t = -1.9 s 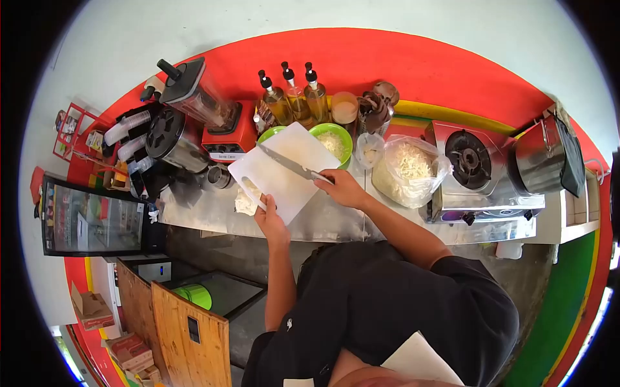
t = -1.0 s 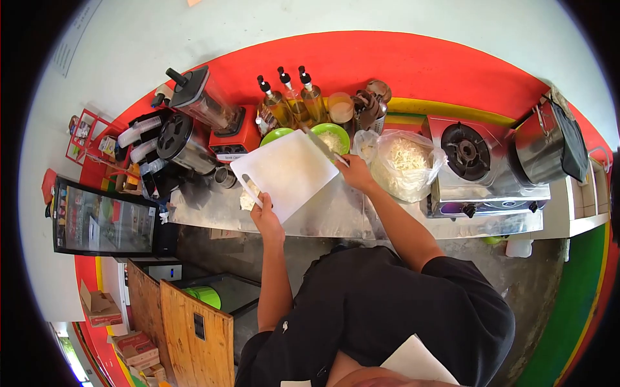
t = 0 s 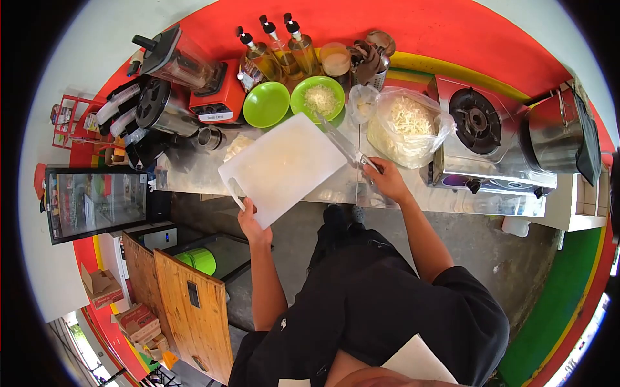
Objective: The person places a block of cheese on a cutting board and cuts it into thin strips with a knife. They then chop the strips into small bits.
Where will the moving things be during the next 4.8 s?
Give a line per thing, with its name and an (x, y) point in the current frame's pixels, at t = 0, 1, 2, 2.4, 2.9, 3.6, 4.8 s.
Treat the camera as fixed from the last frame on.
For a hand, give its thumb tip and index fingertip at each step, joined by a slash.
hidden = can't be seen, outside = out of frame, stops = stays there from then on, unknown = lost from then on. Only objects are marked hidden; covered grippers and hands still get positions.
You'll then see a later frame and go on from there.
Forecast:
white cutting board: (283, 168) (319, 160) stops
kitchen knife: (346, 146) (353, 160) (267, 158) (234, 153) (267, 130) (340, 149) (345, 145)
white block of cheese: (237, 148) (237, 148) (224, 163) (208, 174) (247, 181) (291, 164) (307, 171)
left hand: (246, 198)/(252, 193) (285, 173)/(269, 157) (242, 164)/(227, 154) (236, 168)/(228, 152) (262, 173)/(272, 150) (305, 165)/(305, 150) (312, 175)/(315, 165)
right hand: (365, 168)/(363, 166) (360, 186)/(363, 185) (284, 178)/(286, 169) (253, 168)/(254, 158) (275, 169)/(276, 155) (318, 166)/(329, 167) (329, 169)/(340, 171)

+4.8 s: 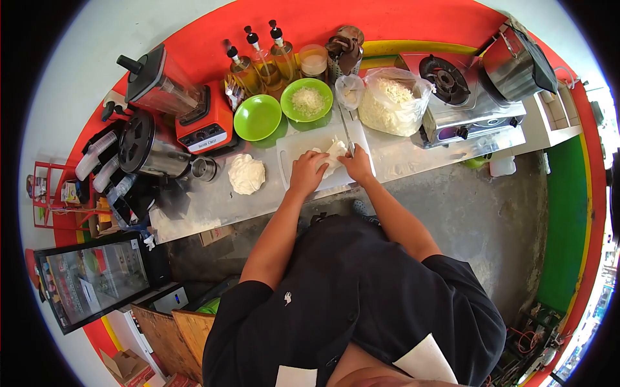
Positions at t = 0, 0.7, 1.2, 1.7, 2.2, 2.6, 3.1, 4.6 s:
kitchen knife: (347, 132) (342, 136) (339, 154) (341, 162) (336, 159) (346, 167) (338, 157) (335, 156)
white block of cheese: (329, 158) (324, 163) (326, 166) (327, 166) (327, 166) (328, 166) (327, 166) (318, 171)
left hand: (327, 167)/(327, 157) (326, 160)/(320, 145) (330, 160)/(327, 150) (331, 160)/(325, 157) (330, 161)/(325, 154) (330, 161)/(324, 154) (330, 162)/(324, 155) (315, 161)/(309, 151)
right hand: (339, 157)/(349, 157) (350, 158)/(356, 166) (350, 173)/(359, 174) (353, 182)/(356, 181) (343, 179)/(351, 179) (361, 189)/(365, 185) (345, 175)/(354, 174) (345, 175)/(354, 175)

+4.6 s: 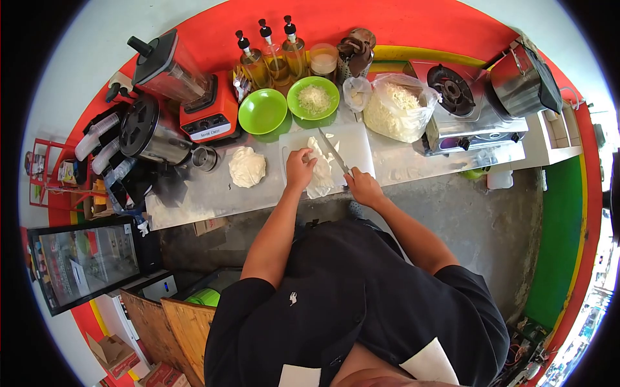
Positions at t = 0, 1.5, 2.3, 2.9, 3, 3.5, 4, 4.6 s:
kitchen knife: (337, 156) (333, 172) (337, 175) (328, 166) (325, 163) (335, 172) (329, 165) (328, 163)
right hand: (346, 176)/(354, 177) (349, 201)/(353, 200) (354, 201)/(358, 199) (344, 189)/(347, 187) (340, 185)/(343, 183) (352, 193)/(356, 191) (340, 184)/(348, 183) (337, 180)/(345, 178)

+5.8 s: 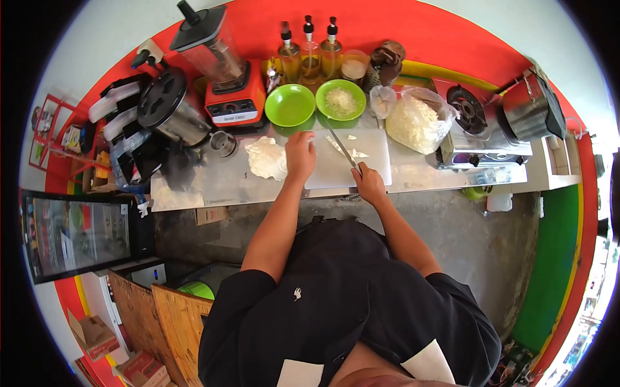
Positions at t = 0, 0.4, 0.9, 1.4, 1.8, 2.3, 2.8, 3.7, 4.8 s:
kitchen knife: (346, 152) (369, 159) (374, 158) (370, 161) (369, 157) (370, 158) (367, 160) stops
thin cheese strips: (343, 149) (340, 152) (341, 151) (330, 150) (326, 156) stops
left hand: (313, 147)/(315, 134) (334, 158)/(337, 150) (350, 144)/(353, 132) (346, 149)/(346, 146) (339, 152)/(338, 148) (359, 158)/(359, 157) (357, 153)/(356, 153) stops
right hand: (353, 171)/(360, 171) (375, 178)/(380, 178) (381, 176)/(386, 178) (381, 181)/(385, 181) (378, 176)/(382, 174) (376, 177)/(383, 178) (370, 177)/(377, 177) (370, 183)/(373, 181) (370, 185)/(373, 182)

